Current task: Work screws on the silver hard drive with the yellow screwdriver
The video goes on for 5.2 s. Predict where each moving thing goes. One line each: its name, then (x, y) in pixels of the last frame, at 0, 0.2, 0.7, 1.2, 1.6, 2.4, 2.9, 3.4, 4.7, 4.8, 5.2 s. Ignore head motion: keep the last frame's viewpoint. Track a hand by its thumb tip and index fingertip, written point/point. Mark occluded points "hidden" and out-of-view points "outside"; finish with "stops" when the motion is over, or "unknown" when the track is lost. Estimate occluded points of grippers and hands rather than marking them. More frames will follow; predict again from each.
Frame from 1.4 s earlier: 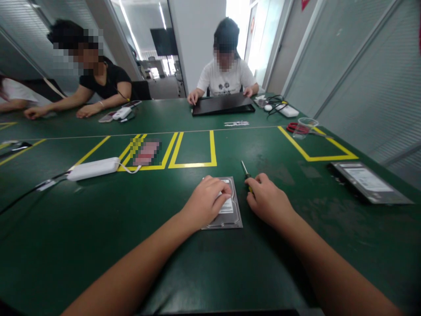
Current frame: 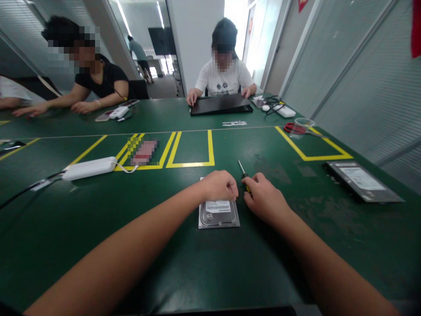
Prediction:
yellow and black screwdriver: (245, 178) (246, 178) (247, 178) (253, 171) (264, 164) (257, 175) (254, 176) (251, 177) (230, 177) stops
left hand: (231, 198)/(236, 199) (231, 199)/(236, 196) (232, 213)/(229, 208) (233, 221)/(230, 210) (232, 221)/(230, 210) (234, 223)/(231, 206) (234, 223)/(231, 203) (233, 223)/(231, 202) (238, 228)/(230, 201) stops
right hand: (247, 192)/(244, 184) (246, 191)/(244, 182) (255, 186)/(251, 178) (259, 177)/(257, 169) (276, 156)/(275, 161) (265, 161)/(261, 162) (262, 162)/(258, 163) (256, 168)/(254, 162) (223, 163)/(230, 162) (226, 162)/(232, 161) (235, 160)/(236, 159)

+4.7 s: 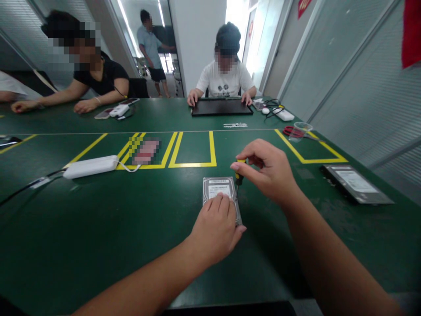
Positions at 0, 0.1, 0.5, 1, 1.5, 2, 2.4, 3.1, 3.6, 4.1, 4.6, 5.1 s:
yellow and black screwdriver: (239, 178) (240, 179) (242, 178) (240, 175) (236, 171) (236, 170) (236, 169) (237, 171) (237, 172) (234, 170) stops
left hand: (243, 227)/(234, 201) (244, 229)/(234, 201) (243, 227)/(234, 202) (243, 227)/(234, 201) (236, 218)/(230, 200) (234, 216)/(228, 201) (234, 216)/(228, 200) (235, 218)/(228, 190) stops
right hand: (232, 165)/(239, 164) (235, 164)/(241, 163) (244, 163)/(245, 161) (241, 163)/(240, 162) (236, 162)/(235, 158) (245, 159)/(238, 156) (236, 160)/(238, 158) (238, 160)/(235, 158) (232, 162)/(234, 161) (235, 160)/(231, 157) (237, 156)/(232, 150) (237, 156)/(233, 151)

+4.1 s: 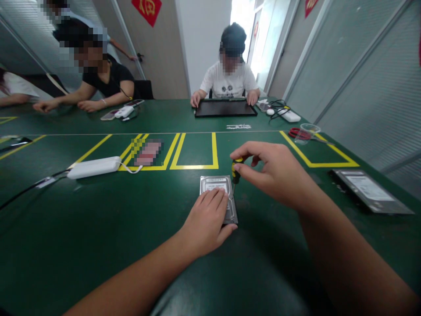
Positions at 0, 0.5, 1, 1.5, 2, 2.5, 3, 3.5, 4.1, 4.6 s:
right hand: (237, 166)/(232, 162) (239, 160)/(234, 155) (239, 160)/(234, 155) (237, 161)/(235, 154) (237, 160)/(236, 156) (232, 161)/(233, 155) stops

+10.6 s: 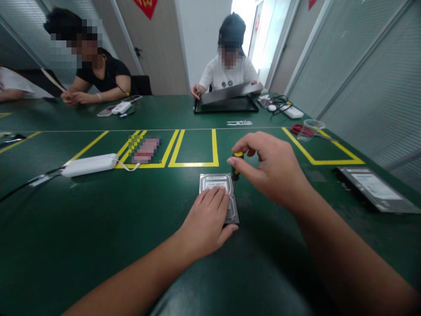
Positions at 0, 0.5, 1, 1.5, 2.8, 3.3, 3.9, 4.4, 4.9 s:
right hand: (233, 160)/(234, 154) (237, 159)/(231, 153) (238, 158)/(232, 150) (235, 159)/(231, 150) (238, 158)/(232, 151) (239, 158)/(231, 152) (239, 159)/(233, 151) (237, 160)/(230, 154) (242, 161)/(237, 155)

